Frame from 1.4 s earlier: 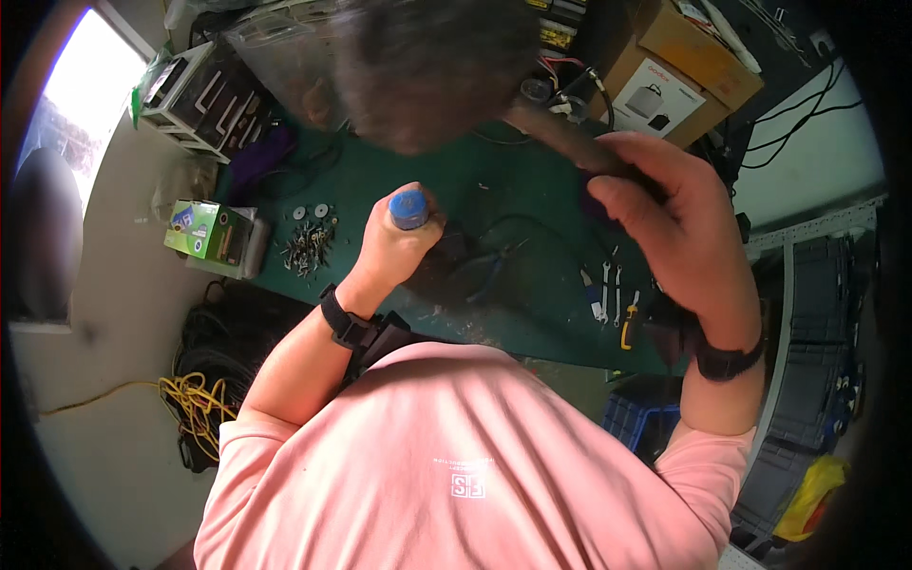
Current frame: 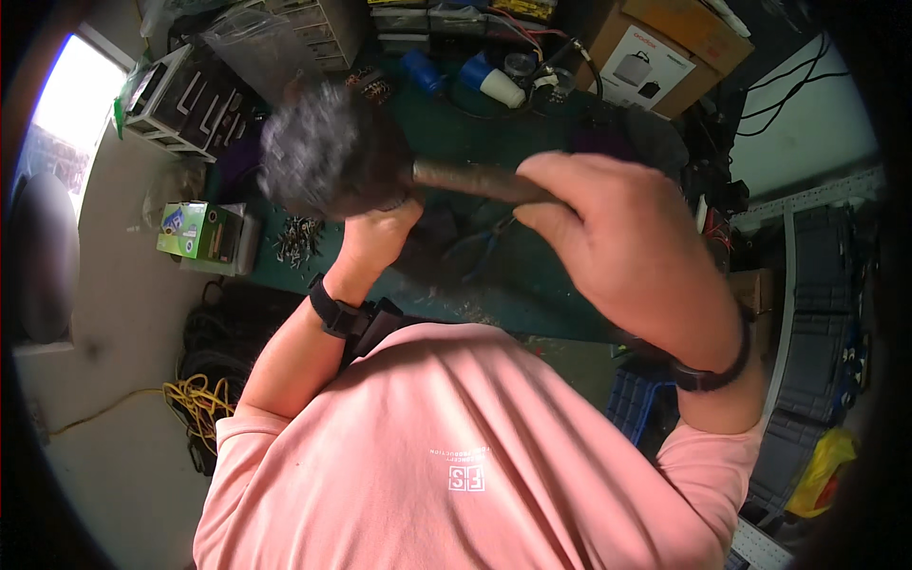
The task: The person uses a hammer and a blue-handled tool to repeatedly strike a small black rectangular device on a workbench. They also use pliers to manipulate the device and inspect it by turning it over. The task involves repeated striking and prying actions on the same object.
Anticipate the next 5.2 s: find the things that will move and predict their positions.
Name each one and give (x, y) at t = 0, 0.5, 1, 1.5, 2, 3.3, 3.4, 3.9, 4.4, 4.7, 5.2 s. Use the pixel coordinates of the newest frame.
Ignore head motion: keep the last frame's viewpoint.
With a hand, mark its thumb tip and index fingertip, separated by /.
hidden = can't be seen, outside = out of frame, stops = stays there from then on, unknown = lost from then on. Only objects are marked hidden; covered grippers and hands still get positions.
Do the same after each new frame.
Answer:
black-headed mallet with wooden handle: (378, 161) (370, 138) (385, 153) (393, 160) (546, 149) (536, 158) (536, 159) (533, 164) (526, 160) (522, 162) (524, 168)
blue-handled chisel: hidden (382, 199) (383, 207) (383, 212) (369, 195) (310, 227) (315, 226) (316, 227) (326, 234) stops
left hand: (413, 198)/(411, 195) (414, 203)/(409, 195) (410, 202)/(409, 190) (412, 207)/(410, 193) (408, 203)/(398, 205) (352, 225)/(344, 228) (355, 224)/(345, 228) (357, 226)/(347, 229) (362, 233)/(354, 233) stops
right hand: (550, 207)/(547, 170) (560, 212)/(557, 168) (554, 227)/(555, 184) (548, 231)/(553, 202) (606, 203)/(613, 193) (596, 209)/(599, 196) (595, 211)/(599, 197) (593, 215)/(598, 201) (589, 211)/(595, 196) (586, 214)/(590, 199) (587, 220)/(592, 206)

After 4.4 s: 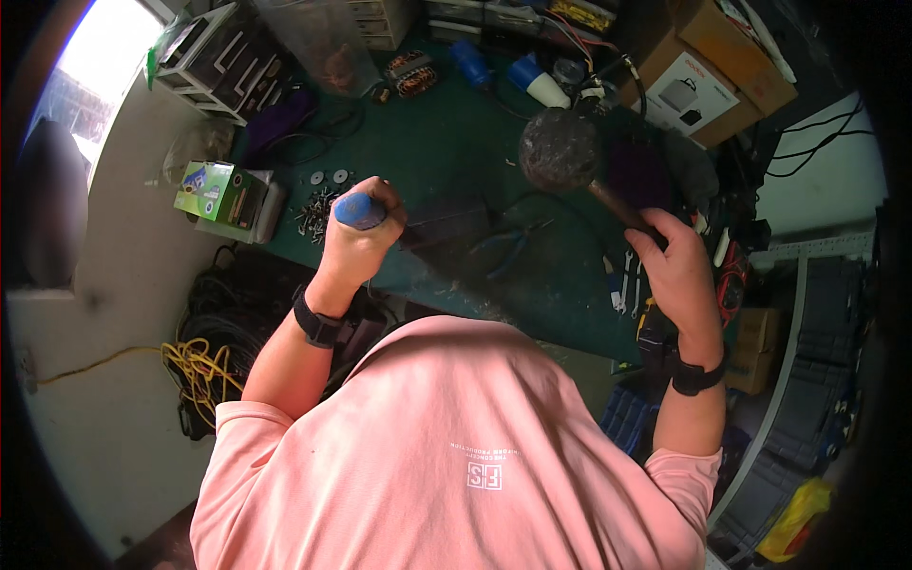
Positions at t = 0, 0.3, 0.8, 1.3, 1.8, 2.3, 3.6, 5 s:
black-headed mallet with wooden handle: (576, 170) (572, 170) (573, 177) (572, 180) (571, 181) (568, 182) (330, 90) (586, 134)
blue-handled chisel: (362, 212) (356, 210) (360, 214) (358, 213) (367, 217) (359, 215) (374, 198) (325, 161)
left hand: (400, 216)/(392, 215) (400, 216)/(391, 215) (399, 218)/(391, 216) (399, 217)/(390, 215) (402, 219)/(393, 217) (396, 220)/(388, 218) (406, 208)/(403, 203) (374, 172)/(363, 171)
right hand: (630, 231)/(636, 216) (628, 233)/(632, 219) (627, 239)/(633, 226) (627, 240)/(634, 227) (627, 241)/(632, 229) (625, 240)/(631, 228) (555, 183)/(553, 125) (651, 221)/(651, 201)

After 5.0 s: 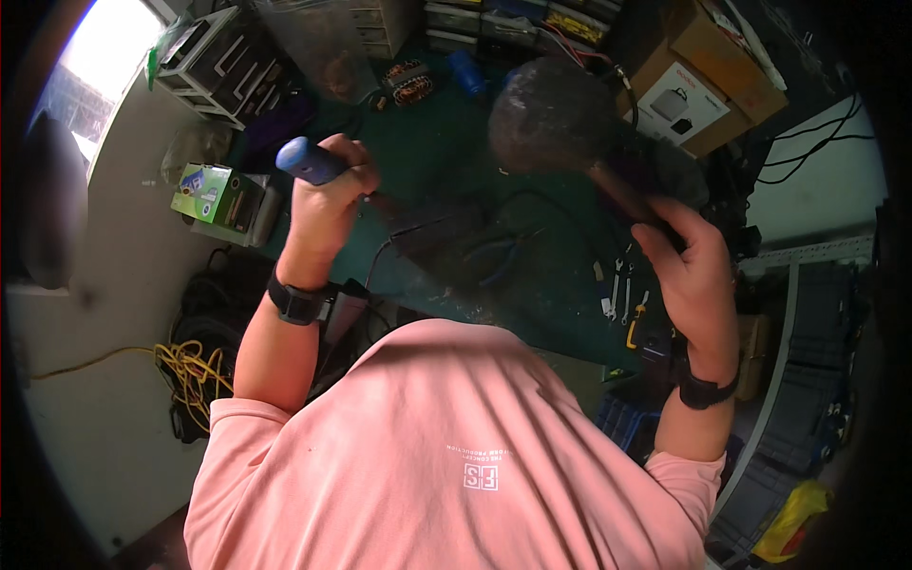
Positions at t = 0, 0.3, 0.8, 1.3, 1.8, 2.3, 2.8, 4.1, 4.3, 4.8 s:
black-headed mallet with wooden handle: (576, 144) (614, 160) (623, 178) (606, 164) (517, 83) (527, 149) (567, 135) (585, 163) (584, 161) (563, 163)
blue-handled chisel: (322, 168) (419, 165) (436, 165) (459, 178) (460, 164) (446, 165) (431, 166) (338, 210) (344, 210) (369, 207)
left hand: (370, 179)/(359, 178) (457, 182)/(452, 178) (471, 180)/(466, 179) (487, 191)/(482, 186) (485, 180)/(485, 173) (488, 181)/(486, 178) (472, 169)/(479, 158) (378, 216)/(369, 217) (383, 218)/(376, 219) (407, 213)/(401, 215)
right hand: (638, 227)/(638, 208) (658, 243)/(660, 225) (663, 252)/(662, 237) (662, 244)/(666, 225) (666, 198)/(668, 163) (647, 222)/(653, 186) (669, 231)/(680, 201) (644, 233)/(646, 216) (644, 232)/(645, 215) (635, 232)/(637, 213)

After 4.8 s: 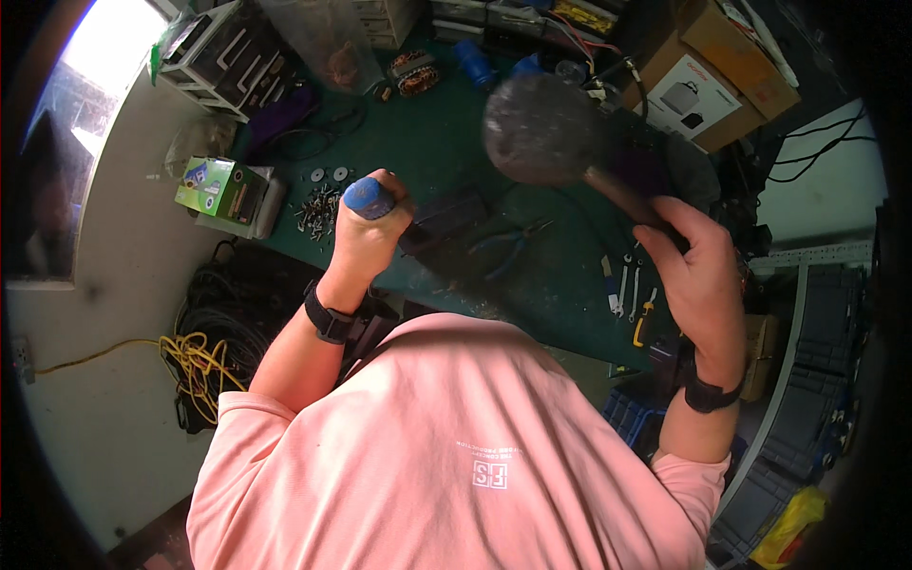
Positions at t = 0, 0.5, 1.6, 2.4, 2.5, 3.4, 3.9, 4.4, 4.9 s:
black-headed mallet with wooden handle: (567, 154) (354, 185) (619, 189) (639, 195) stops
blue-handled chisel: (370, 199) (389, 212) (390, 230) (410, 276) (412, 276) (446, 247) (430, 247) (436, 220) (457, 231)
black rectangular power adapter: (446, 225) (446, 225) (446, 225) (446, 225) (446, 225) (445, 234) (456, 227) (467, 235) (449, 228)
left hand: (409, 206)/(402, 208) (411, 212)/(414, 198) (416, 230)/(407, 227) (430, 292)/(424, 260) (431, 293)/(426, 261) (420, 262)/(405, 259) (430, 256)/(407, 255) (435, 264)/(415, 259) (420, 255)/(403, 261)
right hand: (643, 228)/(646, 208) (546, 242)/(547, 206) (647, 239)/(656, 232) (652, 241)/(662, 233) (653, 241)/(663, 233) (453, 276)/(443, 251) (429, 284)/(417, 252) (425, 226)/(420, 198) (462, 246)/(464, 219)

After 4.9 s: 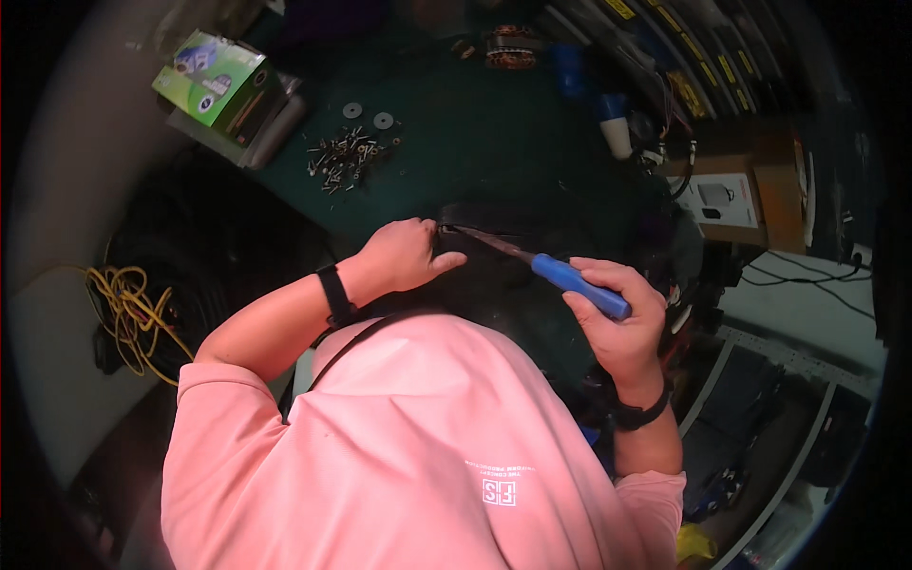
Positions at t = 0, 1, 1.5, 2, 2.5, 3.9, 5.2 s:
blue-handled chisel: (542, 264) (562, 267) (571, 245) (658, 271) (622, 273) (597, 309) (597, 309)
blue-handled pliers: (529, 262) (529, 262) (529, 262) (529, 262) (529, 262) (549, 279) (508, 248)
left hand: (456, 252)/(426, 247) (448, 237)/(453, 208) (445, 241)/(453, 208) (444, 238)/(450, 209) (444, 238)/(451, 210) (450, 241)/(460, 212) (452, 241)/(462, 215)
right hand: (566, 296)/(585, 275) (584, 289)/(596, 273) (603, 244)/(603, 238) (677, 258)/(684, 259) (636, 267)/(649, 262) (554, 284)/(560, 280) (517, 258)/(547, 240)

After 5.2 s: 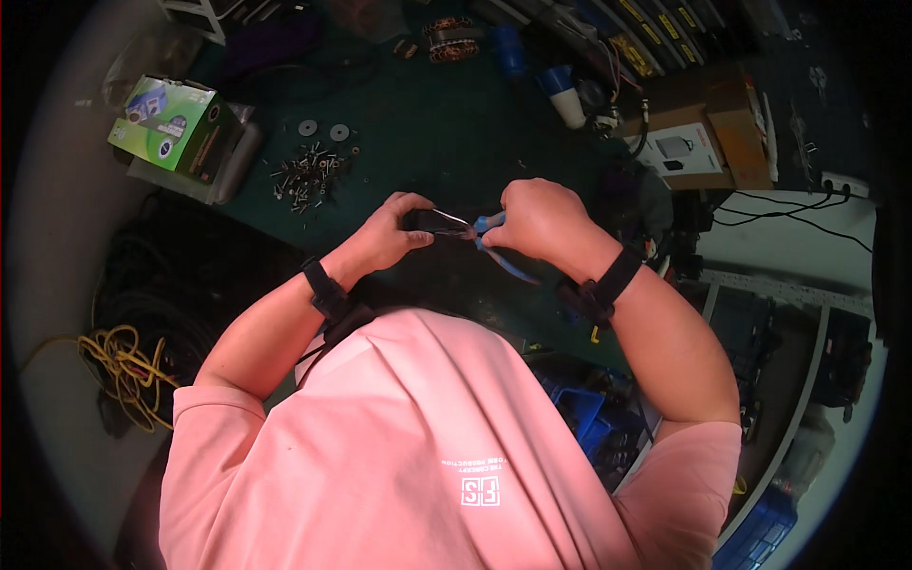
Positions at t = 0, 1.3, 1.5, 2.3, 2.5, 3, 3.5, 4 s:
blue-handled chisel: (577, 277) (577, 277) (577, 277) (560, 278) (588, 272) (643, 228) (606, 209) (592, 209)
blue-handled pliers: (482, 235) (447, 247) (458, 245) (492, 267) stops
black rectangular power adapter: (442, 224) (434, 220) (428, 227) (492, 237) (492, 237) (492, 237) hidden hidden
left hand: (426, 238)/(431, 211) (426, 241)/(423, 202) (420, 246)/(415, 204) (376, 200)/(367, 176) (396, 180)/(395, 158) (587, 232)/(605, 188) (588, 240)/(573, 214) (575, 233)/(563, 213)
right hand: (492, 243)/(517, 220) (454, 243)/(467, 242) (447, 254)/(465, 227) (556, 308)/(570, 297) (592, 300)/(603, 284) (635, 232)/(646, 214) (600, 221)/(605, 198) (592, 217)/(589, 202)

